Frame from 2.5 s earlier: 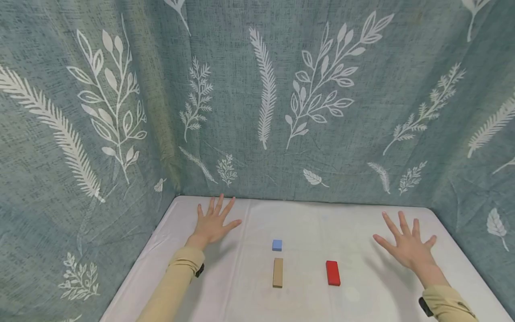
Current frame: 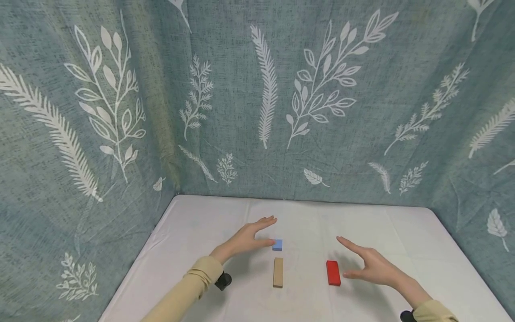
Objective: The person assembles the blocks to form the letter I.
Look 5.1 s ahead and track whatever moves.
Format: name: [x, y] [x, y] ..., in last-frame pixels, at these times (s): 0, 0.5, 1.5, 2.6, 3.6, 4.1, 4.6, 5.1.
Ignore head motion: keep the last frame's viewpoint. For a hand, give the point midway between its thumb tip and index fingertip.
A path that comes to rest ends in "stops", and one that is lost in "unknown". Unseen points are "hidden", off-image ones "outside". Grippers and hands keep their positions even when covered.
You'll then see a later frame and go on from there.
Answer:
left hand: [266, 228] [271, 240] [269, 258] [267, 267] stops
right hand: [326, 252] [323, 255] [322, 263] [321, 268] stops

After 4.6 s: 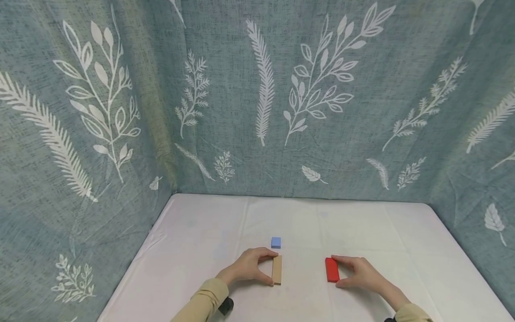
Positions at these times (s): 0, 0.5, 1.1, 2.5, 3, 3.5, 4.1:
red rectangular block: [332, 269] [332, 269] [332, 263] [326, 253] [322, 257] [320, 262] [316, 265]
right hand: [320, 266] [320, 266] [320, 262] [315, 251] [311, 253] [309, 259] [305, 262]

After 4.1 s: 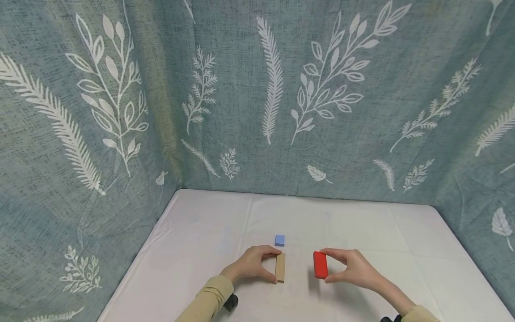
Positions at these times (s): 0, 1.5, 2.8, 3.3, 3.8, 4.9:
red rectangular block: [320, 265] [319, 275] stops
right hand: [309, 262] [308, 272] [308, 274] [308, 273] [311, 265] [310, 264]

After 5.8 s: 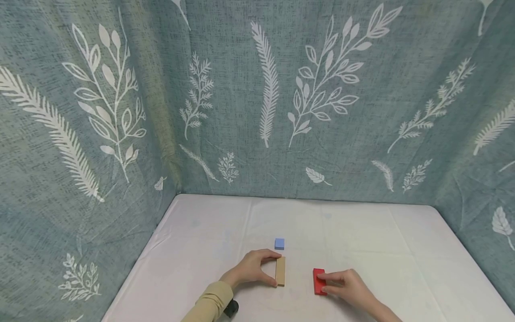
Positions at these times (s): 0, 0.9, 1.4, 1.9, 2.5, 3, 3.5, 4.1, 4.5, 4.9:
natural wood rectangular block: [280, 271] [280, 271] [280, 271] [280, 271] [280, 271] [280, 271] [281, 271] [282, 270] [285, 260] [291, 254]

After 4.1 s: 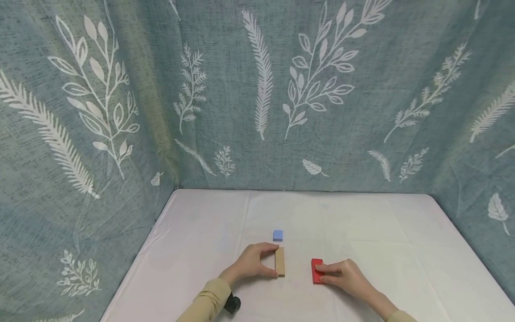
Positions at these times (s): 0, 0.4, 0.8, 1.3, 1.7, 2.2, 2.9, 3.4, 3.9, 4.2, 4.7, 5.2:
natural wood rectangular block: [280, 262] [283, 252] [288, 246] [295, 240] [299, 236] [307, 236] [313, 235] [316, 240] [316, 243] [316, 244] stops
left hand: [268, 257] [271, 248] [276, 242] [282, 237] [287, 233] [293, 233] [300, 233] [302, 237] [303, 240] stops

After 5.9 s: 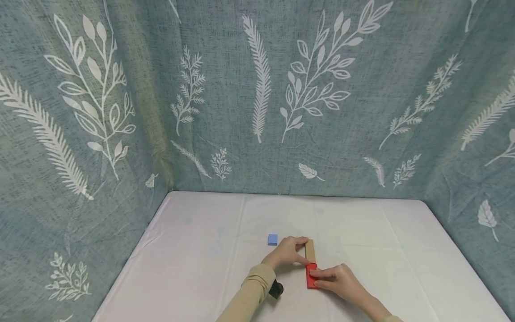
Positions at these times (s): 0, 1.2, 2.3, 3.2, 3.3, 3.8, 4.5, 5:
right hand: [301, 275] [301, 274] [302, 265] [298, 261] stops

